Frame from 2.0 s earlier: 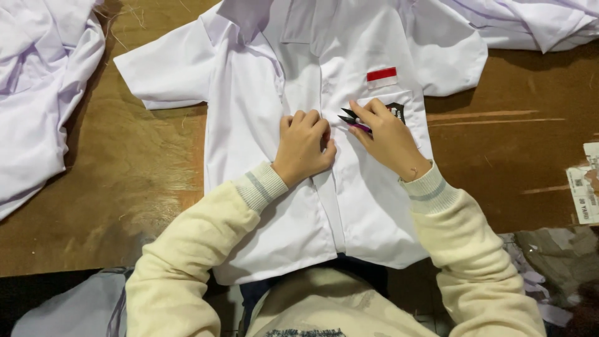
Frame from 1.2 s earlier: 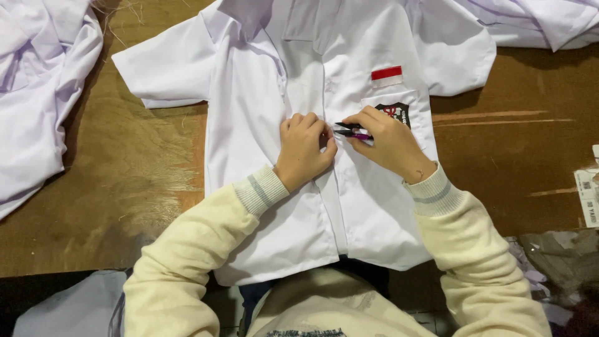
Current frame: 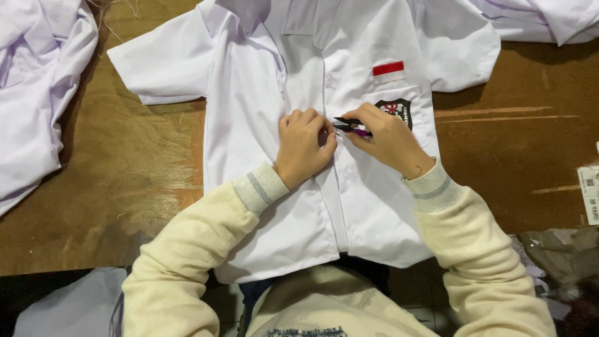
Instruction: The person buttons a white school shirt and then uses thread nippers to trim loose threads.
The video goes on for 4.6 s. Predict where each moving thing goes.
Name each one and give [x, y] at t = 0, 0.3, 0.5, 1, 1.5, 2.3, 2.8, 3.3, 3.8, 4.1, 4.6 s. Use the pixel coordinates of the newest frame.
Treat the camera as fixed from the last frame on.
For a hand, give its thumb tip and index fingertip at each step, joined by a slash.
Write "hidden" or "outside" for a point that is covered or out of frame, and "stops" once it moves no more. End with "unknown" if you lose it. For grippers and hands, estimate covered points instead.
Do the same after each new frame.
black and purple thread nippers: [353, 126] [351, 126] [352, 126] [352, 126] [354, 127] [372, 148] [364, 158] stops
left hand: [333, 135]/[328, 137] [332, 136]/[328, 137] [333, 136]/[328, 138] [332, 136]/[328, 137] [332, 136]/[328, 138] [342, 138]/[345, 136] stops
right hand: [350, 134]/[346, 120] [349, 133]/[345, 121] [348, 132]/[346, 121] [348, 132]/[345, 124] [349, 131]/[347, 125] [363, 160]/[359, 145] [358, 174]/[354, 159] [354, 173]/[352, 161] stops

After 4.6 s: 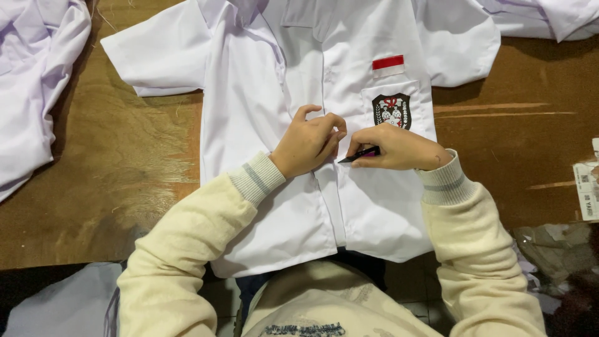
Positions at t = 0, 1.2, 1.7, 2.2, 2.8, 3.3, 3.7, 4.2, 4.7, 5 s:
black and purple thread nippers: [360, 154] [367, 137] [433, 77] [420, 74] [422, 64] [385, 101] [384, 111] [385, 123] stops
left hand: [342, 132]/[343, 131] [73, 2]/outside [257, 74]/[252, 55] [253, 47]/[229, 37] [276, 48]/[270, 29] [364, 128]/[354, 121] [360, 122]/[352, 122] [359, 114]/[354, 115] stops
right hand: [353, 166]/[352, 160] [359, 146]/[354, 134] [412, 76]/[421, 80] [405, 75]/[420, 77] [399, 69]/[419, 59] [377, 101]/[380, 89] [374, 116]/[376, 97] [379, 131]/[378, 113] [374, 131]/[373, 117] [373, 131]/[373, 118]

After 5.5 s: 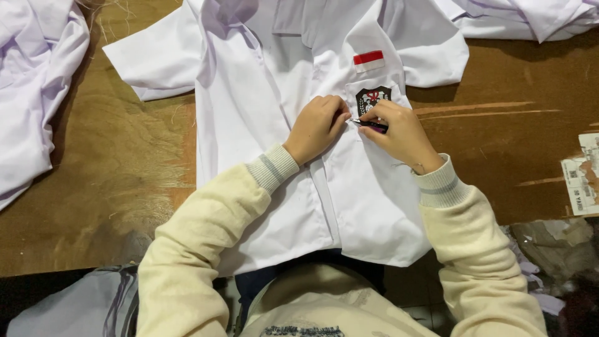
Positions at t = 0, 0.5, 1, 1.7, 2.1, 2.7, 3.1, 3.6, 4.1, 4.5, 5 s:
black and purple thread nippers: [371, 124] [381, 103] [390, 97] [461, 78] [437, 84] [417, 87] [420, 87] [431, 78] [429, 81] [417, 98] [404, 101]
left hand: [350, 114]/[344, 114] [335, 84]/[335, 84] [84, 14]/[92, 17] outside [308, 61]/[317, 50] [360, 154]/[371, 137] [359, 154]/[368, 140] [379, 92]/[380, 86] [395, 90]/[388, 87] [392, 87]/[386, 83] [390, 86]/[383, 85]
right hand: [363, 129]/[363, 119] [372, 112]/[374, 100] [384, 103]/[388, 92] [441, 71]/[446, 68] [412, 88]/[431, 88] [396, 89]/[412, 87] [398, 86]/[411, 85] [410, 87]/[422, 79] [421, 82]/[423, 65] [407, 106]/[413, 92] [396, 109]/[403, 96]

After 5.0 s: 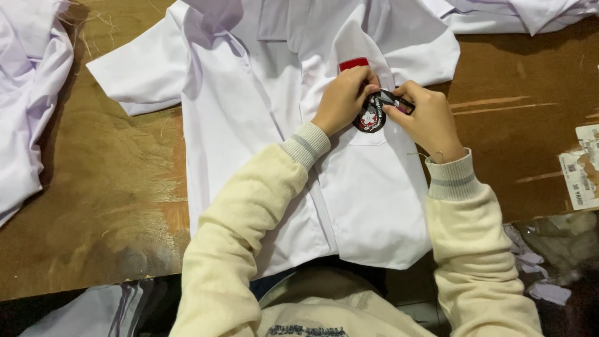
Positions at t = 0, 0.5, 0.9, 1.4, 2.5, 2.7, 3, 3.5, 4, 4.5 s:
black and purple thread nippers: [395, 101] [393, 101] [394, 102] [428, 77] [424, 79] [423, 79] [431, 74] [425, 81] [415, 85] [423, 72]
left hand: [381, 86]/[373, 85] [380, 88]/[371, 87] [380, 89]/[371, 88] [365, 58]/[364, 65] [31, 66]/[37, 58] [40, 58]/[25, 55] [20, 57]/[8, 54] [49, 9]/outside [323, 90]/[306, 88] [299, 58]/[302, 52]
right hand: [388, 109]/[395, 95] [385, 105]/[392, 94] [385, 105]/[390, 97] [414, 80]/[425, 74] [412, 80]/[425, 73] [411, 81]/[424, 74] [421, 75]/[431, 66] [403, 86]/[425, 83] [393, 99]/[413, 90] [404, 77]/[420, 73]

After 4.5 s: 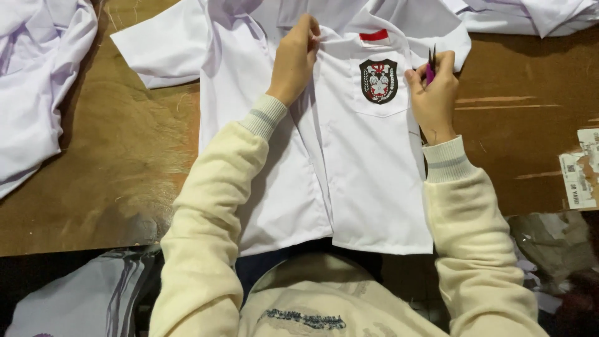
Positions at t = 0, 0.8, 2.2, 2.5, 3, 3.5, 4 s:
black and purple thread nippers: [431, 66] [346, 92] [350, 97] [346, 102] [343, 111] [342, 114] [336, 119]
left hand: [312, 45]/[315, 40] [338, 145]/[328, 98] [327, 135]/[326, 102] [324, 133]/[310, 129] [316, 132]/[311, 131] [313, 132]/[309, 133] [318, 128]/[314, 129]
right hand: [411, 71]/[427, 67] [337, 100]/[349, 89] [339, 99]/[347, 87] [336, 107]/[342, 94] [337, 118]/[339, 104] [338, 122]/[338, 108] [335, 124]/[334, 112]

